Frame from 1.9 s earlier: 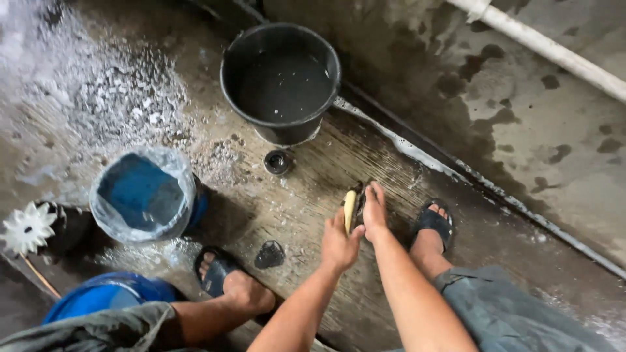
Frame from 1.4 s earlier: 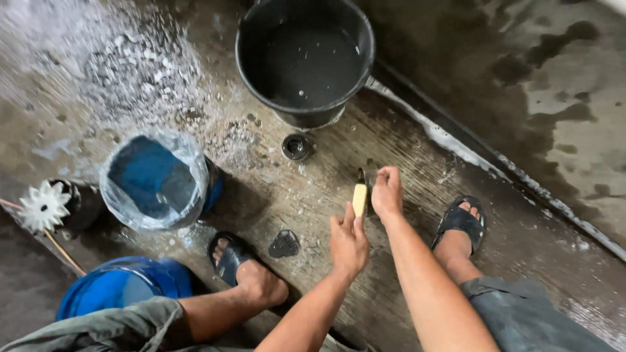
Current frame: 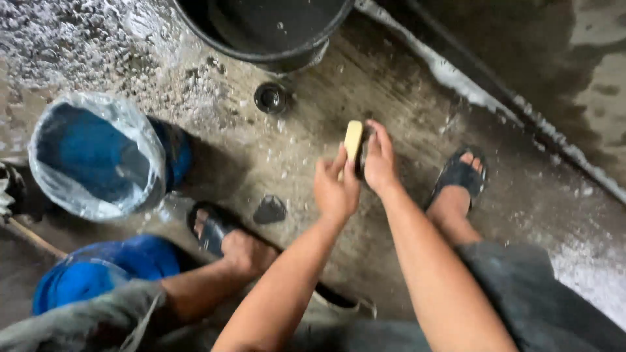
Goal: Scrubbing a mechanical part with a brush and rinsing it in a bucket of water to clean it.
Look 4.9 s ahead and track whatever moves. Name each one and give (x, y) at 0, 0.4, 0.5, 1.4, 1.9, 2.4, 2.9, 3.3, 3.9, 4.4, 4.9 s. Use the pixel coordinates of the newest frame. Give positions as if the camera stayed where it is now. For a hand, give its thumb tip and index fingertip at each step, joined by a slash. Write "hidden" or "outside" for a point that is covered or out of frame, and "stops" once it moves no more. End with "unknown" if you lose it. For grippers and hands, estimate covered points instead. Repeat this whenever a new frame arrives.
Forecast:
wooden-handled wire brush: (350, 156) (353, 168) (354, 135) (354, 125) (363, 121) (360, 159) (344, 160) (330, 138) (332, 164) (361, 183) (340, 157)
round metal alternator housing: (366, 154) (368, 156) (369, 143) (364, 151) (367, 151) (367, 162) (359, 163) (353, 159) (365, 181) (377, 171) (371, 161)
left hand: (352, 161)/(340, 156) (352, 172)/(343, 162) (355, 142)/(344, 141) (359, 132)/(355, 119) (368, 132)/(359, 119) (366, 171)/(354, 157) (347, 173)/(340, 159) (332, 142)/(329, 129) (334, 175)/(333, 159) (364, 192)/(358, 187) (340, 168)/(340, 151)
right hand: (375, 135)/(369, 120) (376, 134)/(372, 118) (375, 132)/(373, 118) (375, 137)/(373, 123) (379, 140)/(369, 126) (372, 145)/(359, 137) (369, 145)/(350, 130) (346, 180)/(349, 143) (365, 202)/(363, 171) (377, 197)/(382, 170) (379, 132)/(375, 140)

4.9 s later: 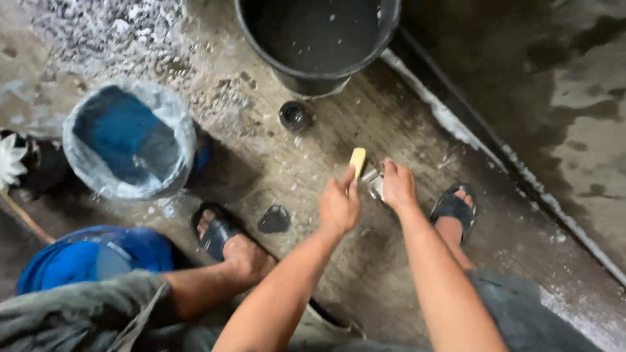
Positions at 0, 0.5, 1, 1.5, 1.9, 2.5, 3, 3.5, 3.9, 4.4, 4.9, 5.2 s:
wooden-handled wire brush: (353, 173) (384, 175) (380, 178) (378, 176) (387, 151) (370, 195) (366, 201) (369, 190) (343, 190) (370, 170) (388, 171) (386, 185)
round metal alternator housing: (377, 184) (387, 178) (388, 180) (385, 179) (388, 178) (382, 178) (380, 177) (380, 179) (379, 176) (384, 181) (381, 188) (382, 187)
left hand: (353, 182)/(353, 169) (387, 188)/(385, 170) (376, 195)/(376, 178) (375, 194)/(374, 182) (382, 164)/(381, 153) (364, 212)/(365, 195) (361, 218)/(362, 201) (369, 201)/(367, 191) (341, 199)/(342, 186) (369, 186)/(369, 172) (382, 188)/(379, 174) (381, 201)/(377, 185)
right hand: (388, 158)/(381, 165) (404, 154)/(392, 164) (397, 155)/(394, 149) (397, 160)/(388, 153) (396, 159)/(393, 155) (396, 160)/(389, 153) (395, 162)/(388, 152) (391, 161)/(391, 153) (366, 186)/(389, 163) (374, 190)/(381, 166) (368, 195)/(378, 175) (367, 197)/(378, 159)

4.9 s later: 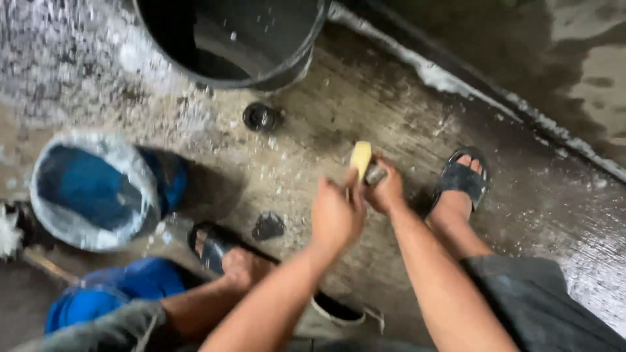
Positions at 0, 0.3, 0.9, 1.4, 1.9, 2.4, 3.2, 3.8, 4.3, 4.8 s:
wooden-handled wire brush: (357, 171) (358, 187) (343, 141) (281, 153) (281, 153) (281, 153) (290, 172) (317, 140) (320, 178) (322, 186)
round metal alternator housing: (373, 175) (368, 178) (363, 170) (361, 153) (344, 150) (339, 143) (332, 156) (348, 144) (338, 140) (342, 155)
left hand: (358, 189)/(354, 171) (358, 205)/(354, 185) (340, 143)/(342, 135) (269, 48)/(265, 53) (352, 120)/(338, 123) (262, 19)/(272, 37) (292, 198)/(291, 178) (327, 155)/(314, 140) (327, 202)/(317, 185) (329, 205)/(321, 192)
right hand: (359, 186)/(367, 161) (355, 192)/(357, 149) (358, 188)/(358, 152) (341, 152)/(355, 129) (338, 108)/(339, 108) (341, 118)/(331, 120) (336, 135)/(321, 128) (350, 119)/(345, 112) (345, 118)/(342, 112) (357, 145)/(350, 140)

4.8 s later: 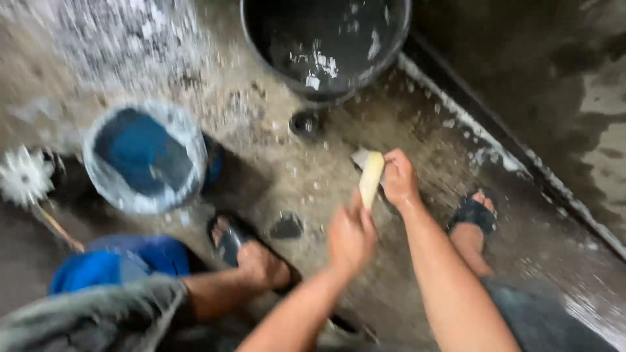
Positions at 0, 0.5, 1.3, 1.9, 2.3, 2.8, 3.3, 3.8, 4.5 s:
wooden-handled wire brush: (367, 191) (358, 196) (355, 197) (389, 225) (382, 221) (349, 252) (241, 190) (172, 158) (195, 195)
round metal alternator housing: (375, 171) (372, 177) (383, 205) (387, 199) (388, 202) (393, 230) (387, 227) (385, 230) (383, 220)
left hand: (368, 210)/(358, 198) (354, 209)/(355, 196) (357, 207)/(351, 191) (385, 242)/(378, 221) (377, 240)/(373, 217) (349, 255)/(343, 234) (259, 195)/(233, 179) (171, 159)/(163, 162) (190, 177)/(204, 198)
right hand: (391, 165)/(384, 159) (376, 160)/(375, 157) (386, 228)/(387, 198) (400, 222)/(397, 209) (390, 219)/(392, 210) (380, 245)/(395, 226) (391, 212)/(397, 214) (414, 218)/(382, 227) (397, 190)/(395, 187)

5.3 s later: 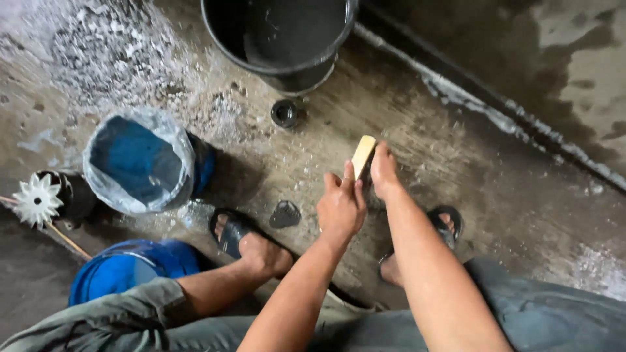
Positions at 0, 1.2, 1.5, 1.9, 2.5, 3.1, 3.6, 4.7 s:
wooden-handled wire brush: (358, 166) (368, 140) (357, 191) (356, 187) (357, 166) (364, 152) (360, 166) (333, 143)
round metal alternator housing: (372, 171) (376, 162) (369, 167) (369, 168) (370, 166) (371, 169) (368, 168) (353, 169)
left hand: (359, 186)/(350, 168) (367, 153)/(359, 137) (355, 208)/(343, 204) (354, 202)/(351, 184) (353, 182)/(350, 166) (365, 166)/(357, 155) (364, 185)/(357, 177) (338, 153)/(336, 153)
right hand: (377, 139)/(373, 153) (371, 143)/(379, 154) (377, 136)/(373, 151) (376, 138)/(373, 147) (374, 134)/(372, 145) (379, 156)/(376, 158) (375, 152)/(370, 147) (350, 153)/(339, 144)

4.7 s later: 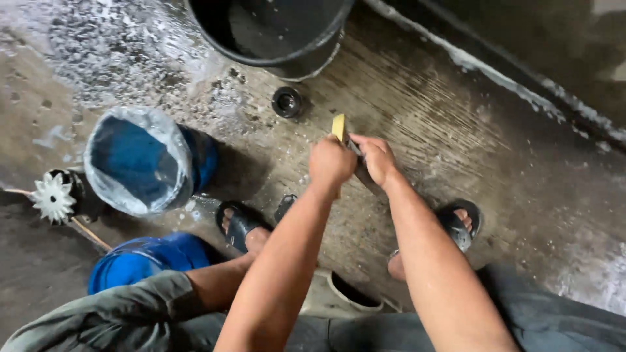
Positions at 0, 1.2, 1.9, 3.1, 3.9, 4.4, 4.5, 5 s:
wooden-handled wire brush: (337, 139) (359, 159) (360, 145) (289, 163) (112, 141) (173, 165) (172, 157) (221, 174)
round metal alternator housing: (362, 163) (377, 157) (373, 158) (372, 187) (378, 187) (383, 183) stops
left hand: (343, 150)/(342, 149) (360, 180)/(356, 165) (356, 169)/(354, 148) (294, 172)/(284, 158) (120, 155)/(109, 141) (173, 177)/(170, 180) (176, 177)/(168, 171) (206, 165)/(226, 146)
right hand: (358, 146)/(347, 136) (375, 127)/(373, 122) (379, 130)/(375, 127) (384, 180)/(378, 166) (345, 217)/(374, 160) (345, 208)/(380, 159) (349, 206)/(383, 158) (363, 203)/(376, 148)

